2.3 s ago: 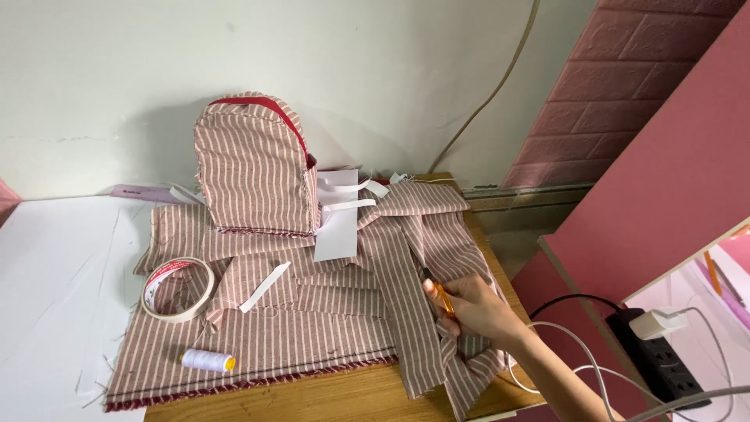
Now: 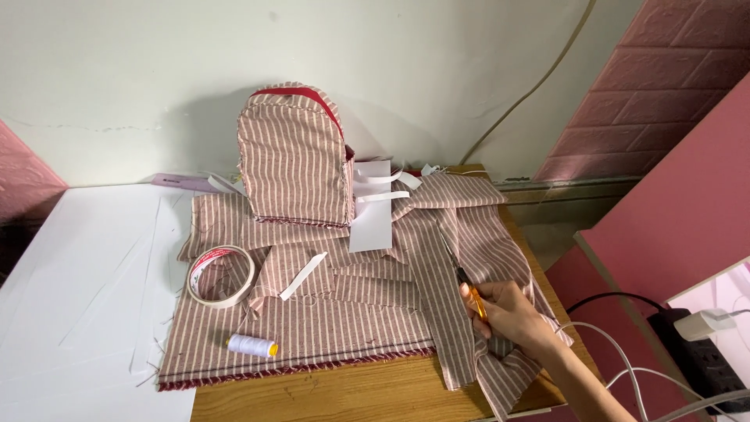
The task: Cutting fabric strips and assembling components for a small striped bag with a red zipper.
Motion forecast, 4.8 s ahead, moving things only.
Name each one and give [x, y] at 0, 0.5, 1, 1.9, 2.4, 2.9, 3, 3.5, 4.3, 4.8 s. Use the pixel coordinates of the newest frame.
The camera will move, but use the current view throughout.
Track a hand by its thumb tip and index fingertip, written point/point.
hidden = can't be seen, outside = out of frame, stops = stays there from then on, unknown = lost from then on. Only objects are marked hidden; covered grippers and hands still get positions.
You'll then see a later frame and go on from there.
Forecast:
orange-handled scissors: [466, 286] [468, 284] [472, 283] [480, 282] [479, 274] [465, 261] [467, 263] [464, 262] [465, 262] [472, 251]
striped fabric strip: [444, 312] [444, 312] [444, 312] [445, 312] [435, 290] [434, 288] [433, 288] [432, 290] [430, 288] [392, 239]
large striped fabric piece: [416, 267] [416, 267] [416, 267] [416, 267] [416, 267] [416, 267] [416, 267] [416, 267] [416, 267] [432, 252]
right hand: [462, 296]/[466, 314] [463, 294]/[461, 310] [463, 285]/[473, 314] [478, 279]/[484, 321] [483, 254]/[483, 315] [454, 246]/[467, 295] [455, 253]/[471, 302] [453, 250]/[466, 301] [461, 248]/[464, 297] [474, 234]/[465, 291]

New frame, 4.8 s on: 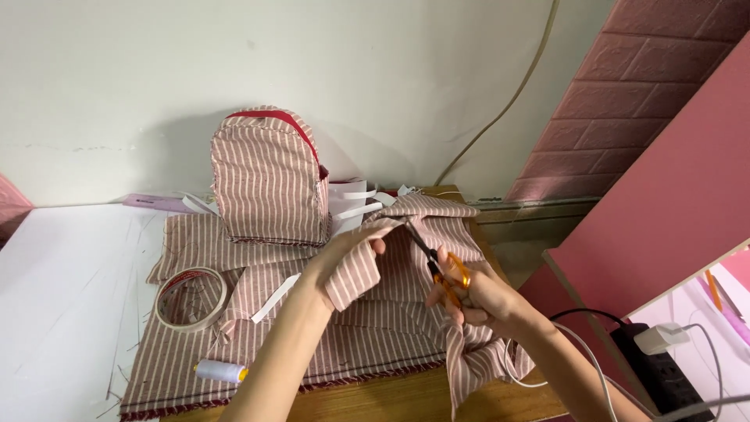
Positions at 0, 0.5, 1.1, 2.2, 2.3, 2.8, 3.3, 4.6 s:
orange-handled scissors: [436, 263] [434, 278] [433, 280] [430, 270] [430, 271] [431, 266] [459, 299] [431, 284]
striped fabric strip: [361, 252] [395, 300] [397, 297] [401, 299] [401, 299] [397, 298] [401, 323] [401, 333]
left hand: [386, 221]/[391, 246] [414, 284]/[417, 301] [421, 288]/[425, 281] [426, 293]/[422, 284] [426, 294]/[411, 284] [397, 269]/[410, 285] [420, 338]/[409, 356] [355, 257]/[370, 226]
right hand: [437, 247]/[430, 302] [432, 258]/[435, 313] [426, 267]/[430, 314] [419, 257]/[445, 303] [419, 260]/[445, 303] [421, 257]/[445, 297] [464, 270]/[463, 346] [408, 304]/[426, 268]

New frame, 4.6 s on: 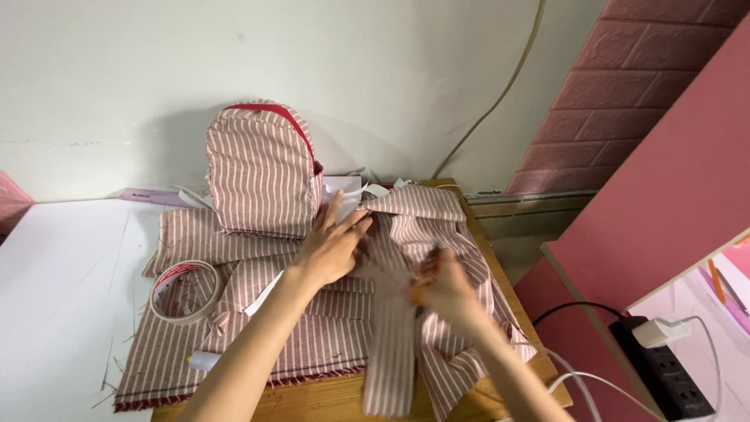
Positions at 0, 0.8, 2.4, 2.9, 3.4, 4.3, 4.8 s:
orange-handled scissors: [424, 279] [480, 251] [498, 257] [430, 181] [466, 257] [504, 331] [426, 391]
striped fabric strip: [393, 328] [400, 338] [400, 338] [400, 338] [400, 338] [437, 359] [407, 365]
large striped fabric piece: [393, 258] [395, 271] [383, 285] [383, 285] [383, 285] [394, 281] [390, 281]
white paper piece: [343, 197] [337, 218] stops
white charging cable: [586, 377] [586, 377] [586, 377] outside [731, 345] stops
left hand: [348, 253]/[364, 221] [360, 299]/[379, 283] [305, 265]/[271, 279] outside [449, 367]/[450, 364] [369, 304]/[380, 291] [366, 312]/[378, 306]
right hand: [401, 299]/[419, 263] [455, 270]/[459, 267] [518, 263]/[473, 295] [426, 158]/[397, 196] [431, 244]/[416, 253] [468, 370]/[471, 323] [450, 364]/[413, 390]

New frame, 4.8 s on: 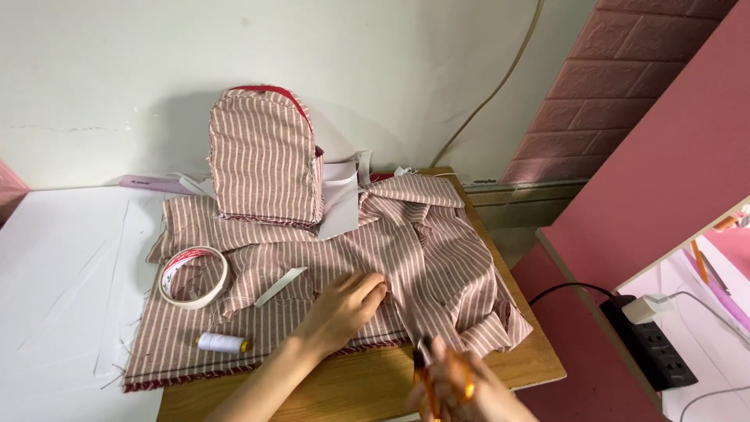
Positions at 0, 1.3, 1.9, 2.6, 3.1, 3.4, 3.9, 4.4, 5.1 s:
orange-handled scissors: [428, 362] [416, 329] [414, 306] [410, 297] [407, 287] [407, 291] [403, 277] stops
large striped fabric piece: [393, 260] [389, 259] [385, 259] [383, 260] [380, 258] stops
right hand: [451, 336]/[415, 361] [402, 319]/[418, 379] [405, 298]/[417, 352] [403, 294]/[410, 341] [397, 281]/[409, 329] [400, 287]/[409, 328] [393, 266]/[401, 311] stops

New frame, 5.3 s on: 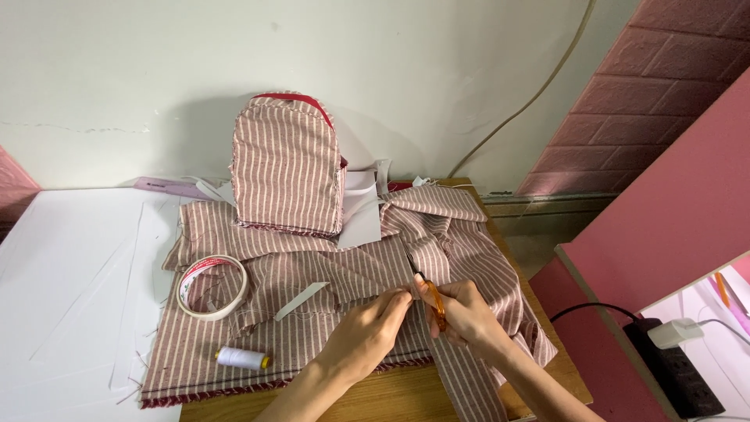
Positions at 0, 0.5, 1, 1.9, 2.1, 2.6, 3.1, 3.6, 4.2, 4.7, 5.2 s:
orange-handled scissors: [428, 291] [427, 293] [427, 292] [530, 232] [541, 233] [509, 265] [510, 262] [472, 263] [505, 280] [495, 281] [486, 275]
striped fabric strip: [450, 348] [450, 348] [450, 348] [465, 316] [488, 274] [393, 140] [385, 163] [367, 156] [480, 272] [494, 292] [490, 291]
large striped fabric piece: [400, 268] [400, 269] [400, 268] [416, 273] stops
left hand: [397, 309]/[407, 296] [396, 309]/[410, 293] [398, 310]/[409, 299] [452, 360]/[485, 360] [463, 285]/[473, 280] [356, 91]/[362, 84] [340, 107]/[345, 112] [318, 92]/[312, 81] [446, 309]/[445, 319] [548, 406]/[525, 384] [494, 356]/[504, 366]
right hand: [419, 282]/[427, 324] [414, 285]/[429, 330] [416, 284]/[427, 324] [556, 225]/[516, 269] [574, 227]/[519, 266] [528, 259]/[487, 294] [524, 238]/[500, 297] [497, 243]/[467, 309] [519, 253]/[510, 288] [483, 259]/[504, 312] [479, 253]/[498, 301]

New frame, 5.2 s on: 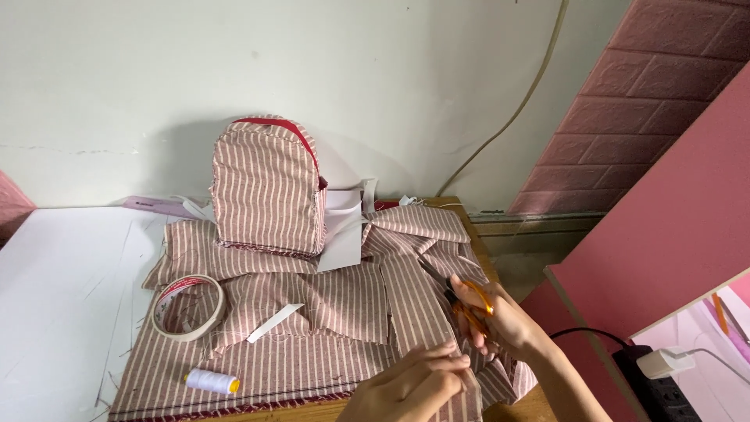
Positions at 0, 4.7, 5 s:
orange-handled scissors: [458, 299] [437, 269] [439, 275]
striped fabric strip: [422, 322] [403, 285] [344, 135]
left hand: [448, 388]/[460, 398] [389, 317]/[423, 277] [345, 11]/[302, 69]
right hand: [451, 276]/[469, 326] [429, 259]/[440, 291] [441, 256]/[453, 304]

